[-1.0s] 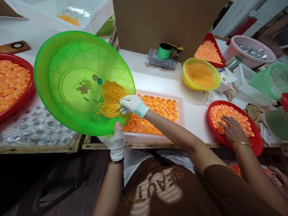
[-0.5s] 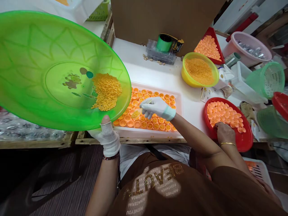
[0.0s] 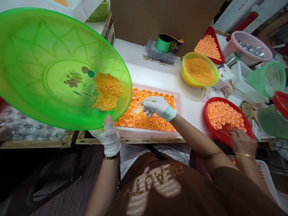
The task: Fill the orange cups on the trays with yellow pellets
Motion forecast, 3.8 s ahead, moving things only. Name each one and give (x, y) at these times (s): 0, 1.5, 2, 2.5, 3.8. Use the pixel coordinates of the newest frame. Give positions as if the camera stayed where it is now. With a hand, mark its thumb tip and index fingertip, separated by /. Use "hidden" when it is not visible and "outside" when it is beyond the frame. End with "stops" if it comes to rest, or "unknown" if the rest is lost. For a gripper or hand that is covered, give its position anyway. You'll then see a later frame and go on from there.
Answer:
large green plastic basin: (62, 71) (66, 72) (64, 74) (57, 76) (57, 78)
small white plastic spoon: (138, 110) (131, 93) (122, 96) (137, 99) (136, 93)
left hand: (112, 117)/(98, 114) (113, 117)/(94, 115) (112, 116)/(94, 114) (109, 116)/(93, 112) (109, 116)/(91, 115)
right hand: (142, 104)/(142, 106) (135, 91)/(132, 93) (125, 92)/(125, 93) (142, 98)/(140, 102) (139, 93)/(139, 98)

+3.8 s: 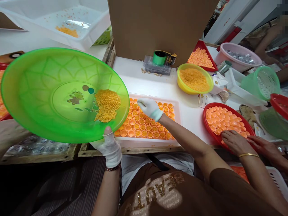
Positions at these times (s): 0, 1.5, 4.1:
large green plastic basin: (66, 95) (66, 94) (61, 92)
small white plastic spoon: (136, 103) (134, 95) (132, 115)
right hand: (138, 103)/(138, 108) (137, 96)/(135, 98) (135, 115)/(134, 119)

